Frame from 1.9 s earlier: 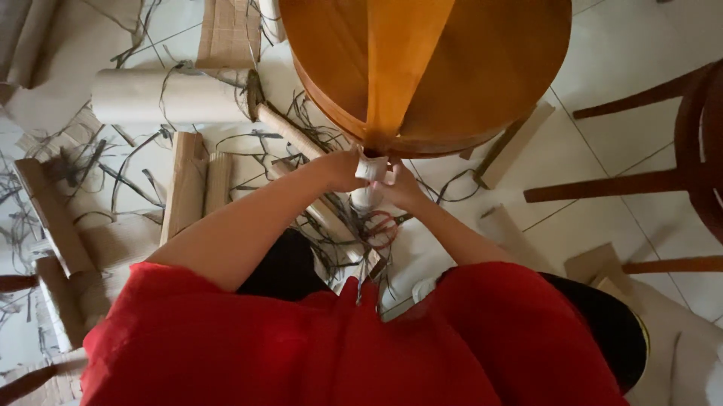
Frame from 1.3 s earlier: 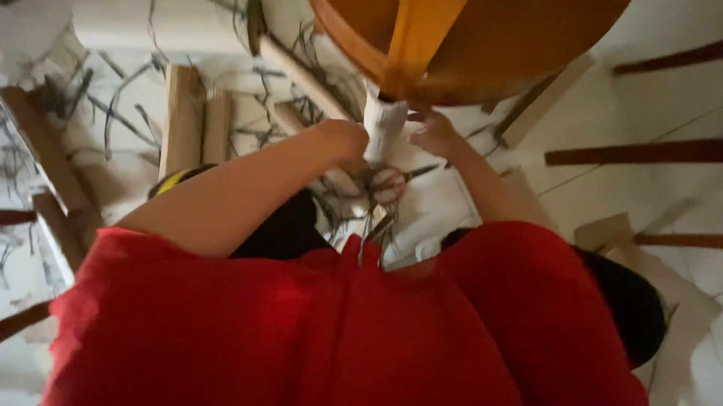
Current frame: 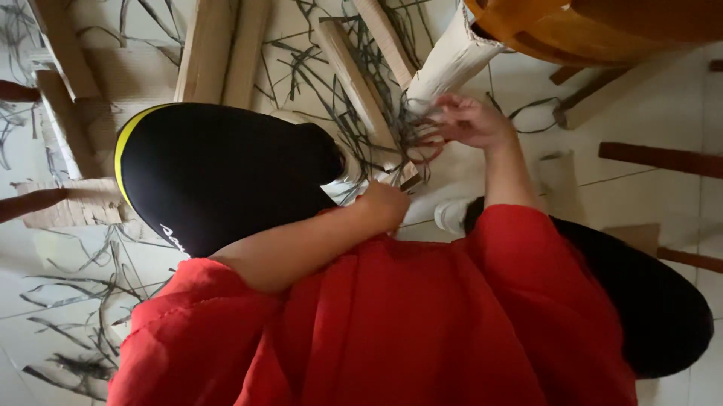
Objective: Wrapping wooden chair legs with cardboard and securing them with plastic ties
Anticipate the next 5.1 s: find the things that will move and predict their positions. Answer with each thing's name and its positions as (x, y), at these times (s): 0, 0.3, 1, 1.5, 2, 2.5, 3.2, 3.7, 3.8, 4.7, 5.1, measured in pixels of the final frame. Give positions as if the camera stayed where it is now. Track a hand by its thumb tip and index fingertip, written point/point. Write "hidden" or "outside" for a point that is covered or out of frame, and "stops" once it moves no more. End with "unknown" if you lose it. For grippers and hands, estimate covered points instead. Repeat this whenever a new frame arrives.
pale cardboard sleeve: (450, 64) (447, 65) (439, 80) (434, 91) (436, 90) (447, 79) (432, 112) (453, 94) stops
dark plastic tie: (420, 112) (446, 110) hidden hidden (422, 58) (424, 70) (427, 86) (457, 92) (457, 94) (454, 96) (446, 93)
left hand: (390, 221)/(392, 212) (413, 118)/(413, 73) (363, 49)/(367, 53) (429, 78)/(433, 58) (431, 67)/(426, 35) (437, 60)/(435, 41) (424, 80)/(422, 77) (433, 114)/(431, 111) (439, 112)/(435, 111) (451, 109)/(446, 108) (449, 113)/(446, 115)
right hand: (441, 107)/(436, 100) (474, 106)/(465, 102) (561, 95)/(566, 100) (452, 96)/(455, 84) (435, 97)/(440, 70) (430, 86)/(453, 48) (437, 109)/(453, 82) (498, 103)/(495, 98) (479, 117)/(477, 109) (457, 104)/(462, 93) (456, 101)/(462, 100)

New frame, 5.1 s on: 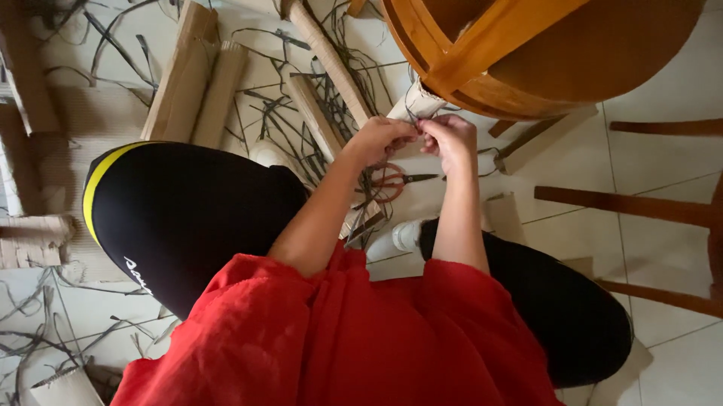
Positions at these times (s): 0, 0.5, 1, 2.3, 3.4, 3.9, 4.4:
dark plastic tie: (413, 117) (417, 120) (423, 111) (433, 117) (430, 119) stops
left hand: (416, 133)/(413, 136) (419, 136)/(414, 143) (394, 120)/(397, 116) (416, 120)/(418, 125) (435, 128)/(431, 120) (434, 136)/(432, 123) (431, 134)/(430, 122)
right hand: (422, 124)/(426, 124) (428, 128)/(425, 130) (461, 104)/(460, 114) (477, 105)/(485, 102) (430, 149)/(432, 151) (443, 128)/(446, 123) (439, 130)/(439, 122)

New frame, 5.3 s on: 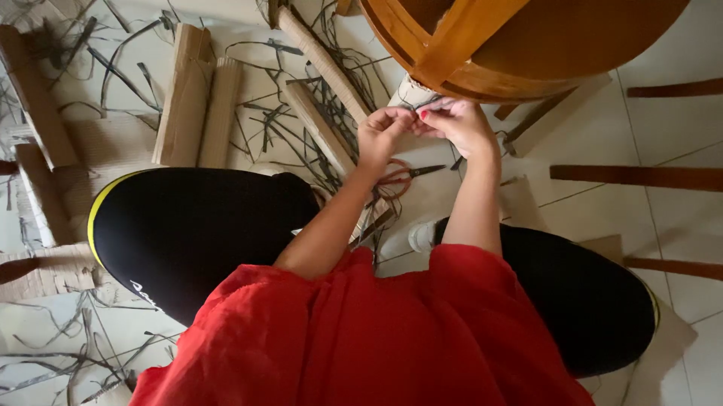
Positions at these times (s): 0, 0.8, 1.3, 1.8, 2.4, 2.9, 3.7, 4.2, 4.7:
pale cardboard sleeve: (410, 97) (410, 97) (410, 97) (410, 97) (410, 97) (410, 97) (410, 97) (410, 97) (403, 119)
dark plastic tie: (413, 109) (419, 105) (423, 98) (426, 88) stops
dark plastic tie: hidden hidden hidden (373, 158) (375, 168) (371, 148) (421, 115) (398, 138) (373, 111)
left hand: (411, 116)/(410, 112) (387, 104)/(388, 101) (380, 91)/(378, 89) (354, 146)/(351, 144) (374, 159)/(373, 154) (345, 118)/(346, 108) (369, 111)/(372, 111) (395, 130)/(394, 104) (374, 117)/(370, 108)
right hand: (419, 114)/(420, 110) (451, 97)/(464, 105) (459, 94)/(472, 102) (399, 143)/(395, 145) (378, 178)/(380, 173) (401, 147)/(397, 144) (453, 123)/(458, 130) (413, 127)/(421, 115) (391, 136)/(401, 114)

